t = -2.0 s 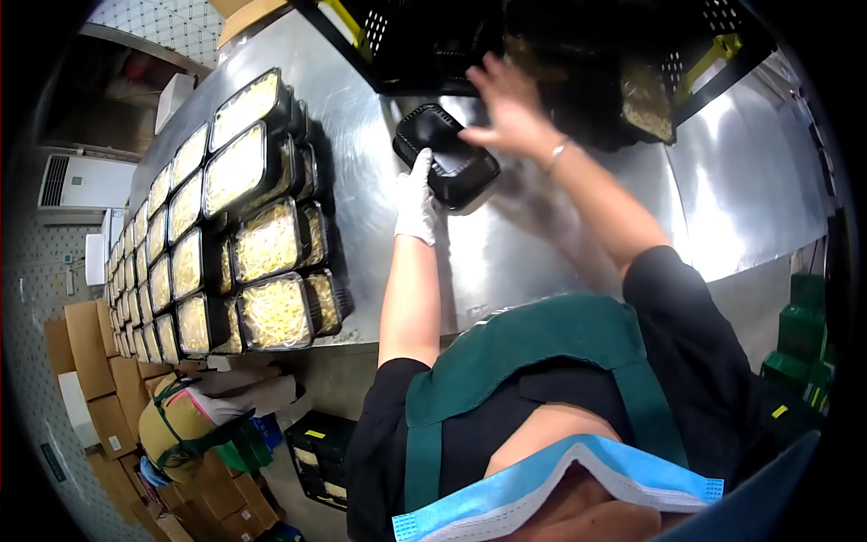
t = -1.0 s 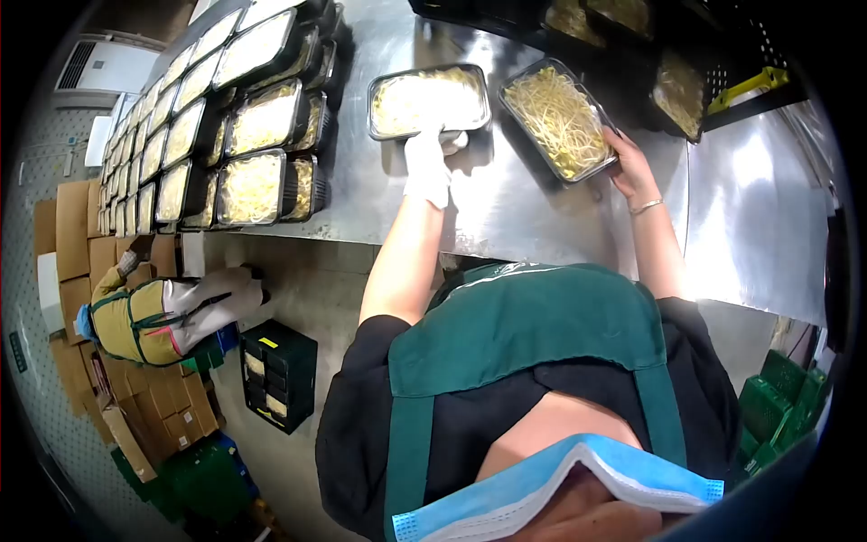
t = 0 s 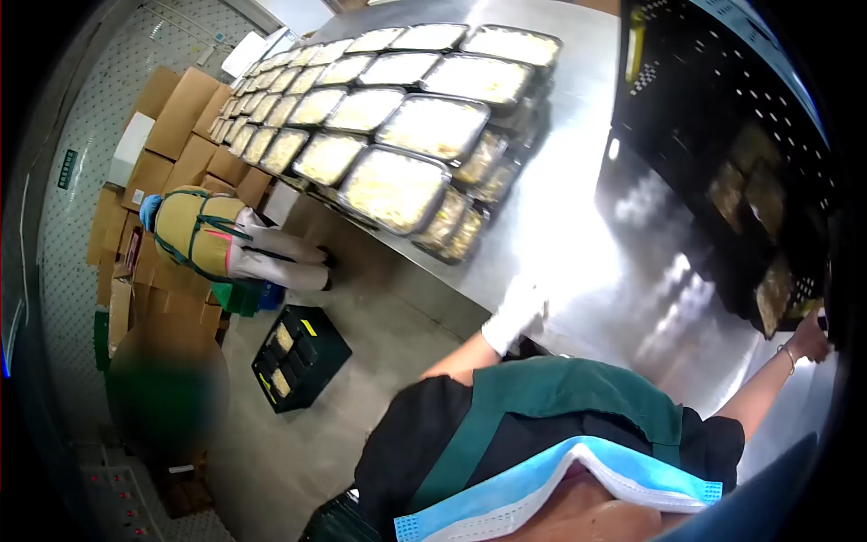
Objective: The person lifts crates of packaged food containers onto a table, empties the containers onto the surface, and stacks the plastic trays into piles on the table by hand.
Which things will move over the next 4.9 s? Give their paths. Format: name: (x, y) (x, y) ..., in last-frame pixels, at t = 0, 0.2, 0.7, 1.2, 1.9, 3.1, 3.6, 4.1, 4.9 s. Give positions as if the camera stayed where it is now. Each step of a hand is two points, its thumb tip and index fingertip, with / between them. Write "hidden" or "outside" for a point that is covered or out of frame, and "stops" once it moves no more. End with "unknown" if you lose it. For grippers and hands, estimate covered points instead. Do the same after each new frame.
dark green folding crate: (725, 163) (747, 173) (772, 257) (799, 248) (788, 278) stops
black tray of bean sprouts: (393, 190) (393, 190) (393, 190) (393, 190) (393, 190) (384, 137) (384, 204) (378, 196) (378, 196)
black tray of bean sprouts: (433, 126) (433, 126) (433, 126) (433, 126) (433, 126) (409, 99) (417, 141) (419, 134) (419, 134)
black tray of bean sprouts: (477, 77) (477, 77) (477, 77) (477, 77) hidden (462, 70) (477, 99) (460, 87) (460, 87)
black tray of bean sprouts: (512, 45) (512, 45) (512, 45) (512, 45) hidden (476, 47) (497, 59) stops
black tray of bean sprouts: hidden hidden (751, 302) (751, 302) (669, 302) hidden hidden (644, 235) (663, 267)
black tray of bean sprouts: (774, 294) (774, 294) (774, 294) (774, 294) (797, 410) hidden hidden (676, 307) (724, 356)
left hand: (550, 283)/(549, 291) (637, 258)/(636, 270) (706, 180)/(676, 155) (744, 188)/(730, 165) (658, 335)/(650, 348) (363, 205)/(364, 206) (359, 214)/(365, 213) (421, 261)/(435, 260) (622, 268)/(624, 264)
right hand: (817, 290)/(821, 295) (826, 306)/(827, 308) unknown

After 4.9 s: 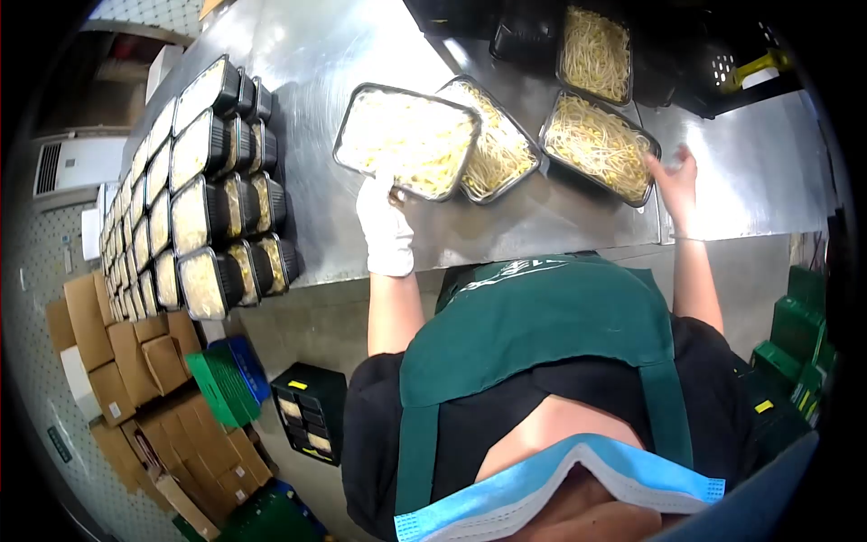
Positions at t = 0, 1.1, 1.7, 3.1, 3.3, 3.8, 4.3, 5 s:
black tray of bean sprouts: (406, 138) (294, 82) (298, 55) stops
black tray of bean sprouts: (490, 138) (310, 98) (317, 68) stops
black tray of bean sprouts: (599, 146) (265, 57) (254, 49) stops
black tray of bean sprouts: (523, 35) hidden (540, 43) (458, 206) (437, 197) (388, 178) (346, 163) (332, 110)
black tray of bean sprouts: (596, 54) (596, 54) (603, 54) (438, 162) (449, 180) (446, 185) (325, 152) (306, 104)
black tray of bean sprouts: hidden hidden hidden (669, 85) (672, 89) (624, 90) (307, 111) (245, 109)
left hand: (388, 169)/(397, 160) (307, 93)/(317, 93) (483, 35)/(469, 32) (414, 209)/(447, 201) (422, 214)/(448, 203) (477, 225)/(485, 211) (345, 167)/(356, 160) (435, 117)/(466, 131)
right hand: (643, 153)/(664, 145) (302, 31)/(311, 29) (626, 89)/(648, 87) (653, 73)/(680, 50) (681, 82)/(681, 79) (672, 117)/(652, 106) (326, 79)/(332, 69) (522, 12)/(515, 4)

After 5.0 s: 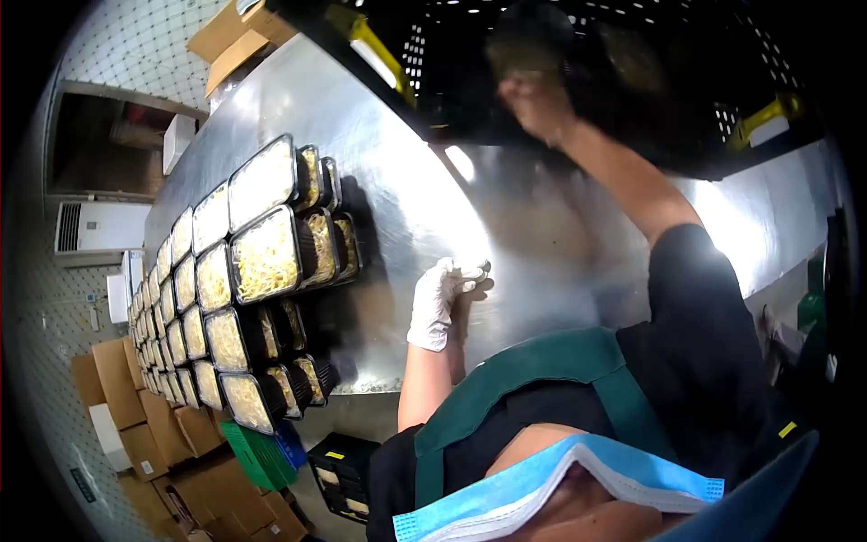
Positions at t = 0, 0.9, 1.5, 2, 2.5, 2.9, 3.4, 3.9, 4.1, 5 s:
black tray of bean sprouts: (526, 47) (544, 298) (538, 332) (434, 346) (366, 310) (366, 310) (366, 310) (366, 310) (366, 310) hidden
black tray of bean sprouts: (630, 61) (604, 215) (546, 302) (425, 345) (338, 319) (338, 319) (338, 319) (338, 319) (338, 319) hidden
black tray of bean sprouts: hidden (669, 120) (613, 112) (388, 344) (283, 332) stops
black tray of bean sprouts: hidden hidden hidden hidden hidden (492, 45) (561, 251) (550, 294) (515, 329) (420, 374)
black tray of bean sprouts: hidden hidden hidden hidden hidden hidden (692, 61) (506, 280) (464, 334) (398, 371)
black tray of bean sprouts: hidden hidden hidden hidden hidden hidden hidden (728, 89) (682, 56) (349, 459)
left hand: (444, 262)/(474, 269) (540, 328)/(583, 339) (533, 339)/(546, 332) (426, 344)/(432, 336) (378, 356)/(395, 346) (484, 332)/(501, 330) (560, 285)/(578, 280) (527, 335)/(521, 325) (485, 370)/(477, 357) (376, 397)/(374, 377)
right hand: (518, 118)/(511, 107) (675, 204)/(642, 199) (656, 144)/(655, 147) (458, 352)/(449, 354) (419, 104)/(434, 74) (467, 65)/(488, 40) (696, 80)/(699, 69) (643, 215)/(637, 186) (649, 42)/(653, 30) (399, 375)/(409, 372)

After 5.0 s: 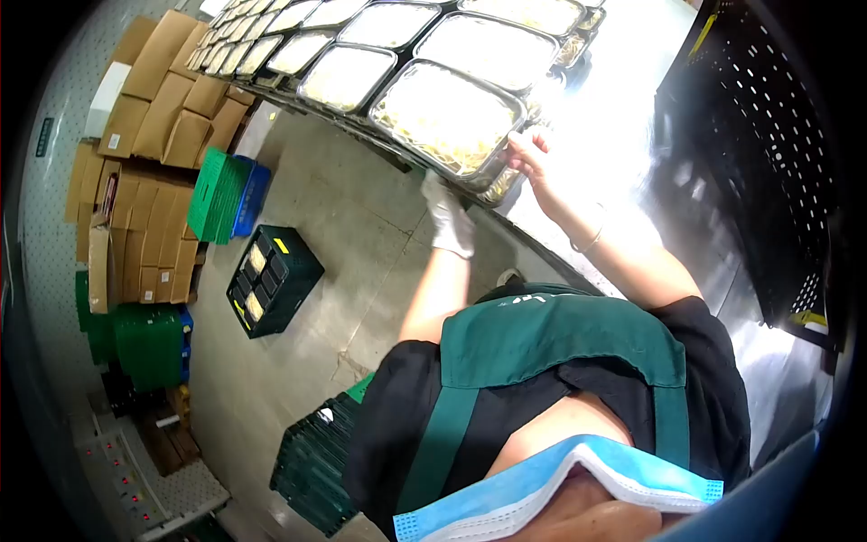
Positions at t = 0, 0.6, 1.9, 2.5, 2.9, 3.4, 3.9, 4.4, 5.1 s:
dark green folding crate: (752, 169) (752, 169) (780, 127) (796, 237) (633, 529) outside outside outside outside
left hand: (436, 163)/(443, 155) (428, 155)/(424, 142) (711, 166)/(708, 166) (804, 138)/(799, 134) (805, 394)/(794, 388) outside outside outside outside
right hand: (517, 137)/(519, 147) (490, 186)/(501, 176) unknown

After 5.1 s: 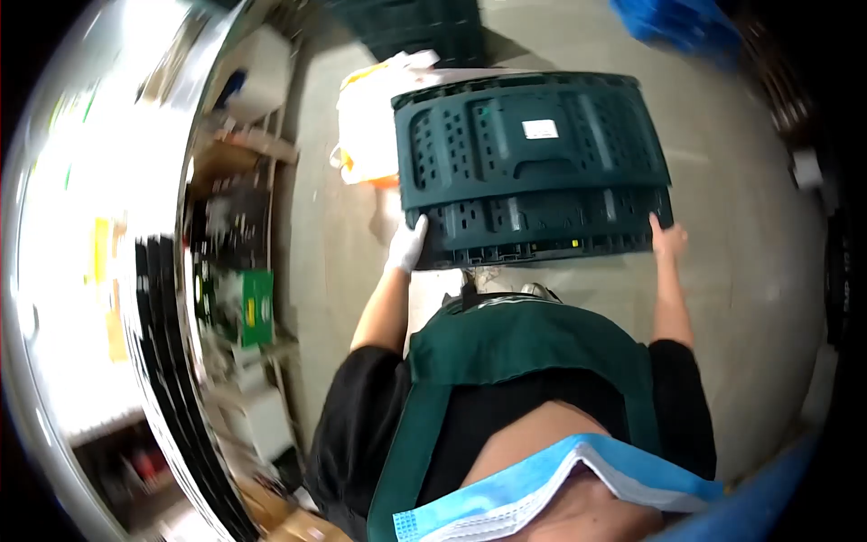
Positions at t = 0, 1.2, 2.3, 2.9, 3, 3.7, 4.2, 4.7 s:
dark green folding crate: (532, 169) (337, 143) (337, 143) (337, 143) hidden hidden hidden hidden
dark green folding crate: (455, 442) (455, 442) (396, 464) (386, 459) (398, 464) (447, 421) (424, 442) (421, 484)
black tray of bean sprouts: hidden (464, 462) (403, 485) (422, 513) (423, 517) (426, 448) (416, 469) (421, 526)
black tray of bean sprouts: hidden (410, 471) (347, 458) (394, 451) (412, 468) (483, 496) (467, 522) (481, 537)
left hand: (426, 217)/(418, 217) (500, 479)/(509, 469) (438, 524)/(441, 520) (379, 518)/(390, 516) (373, 514)/(382, 510) (371, 467)/(374, 462) (340, 499)/(351, 492) (358, 523)/(365, 513)
right hand: (651, 213)/(676, 223) (396, 418)/(399, 408) (328, 418)/(333, 406) (419, 394)/(433, 386) (445, 403)/(461, 396) (569, 463)/(569, 462) (579, 458)/(586, 446) (559, 475)/(563, 474)

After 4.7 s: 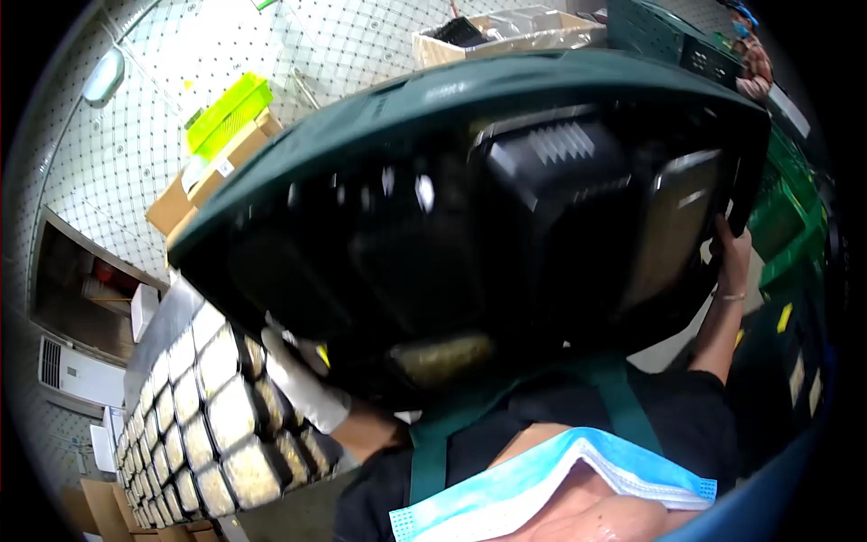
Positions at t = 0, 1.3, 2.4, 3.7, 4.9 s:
dark green folding crate: (474, 230) (535, 190) (548, 200) (580, 257) (433, 312)
black tray of bean sprouts: (442, 358) (466, 376) hidden hidden hidden
black tray of bean sprouts: hidden hidden (405, 433) (366, 486) hidden
black tray of bean sprouts: hidden (528, 379) (512, 457) (429, 473) (328, 501)
black tray of bean sprouts: hidden hidden (633, 461) (633, 461) (424, 475)
left hand: (267, 330)/(298, 329) (340, 292)/(367, 275) (387, 443)/(376, 425) (401, 501)/(391, 472) outside
right hand: (717, 210)/(721, 222) (691, 183)/(676, 166) (686, 208)/(686, 201) (724, 261)/(728, 257) (468, 431)/(462, 409)

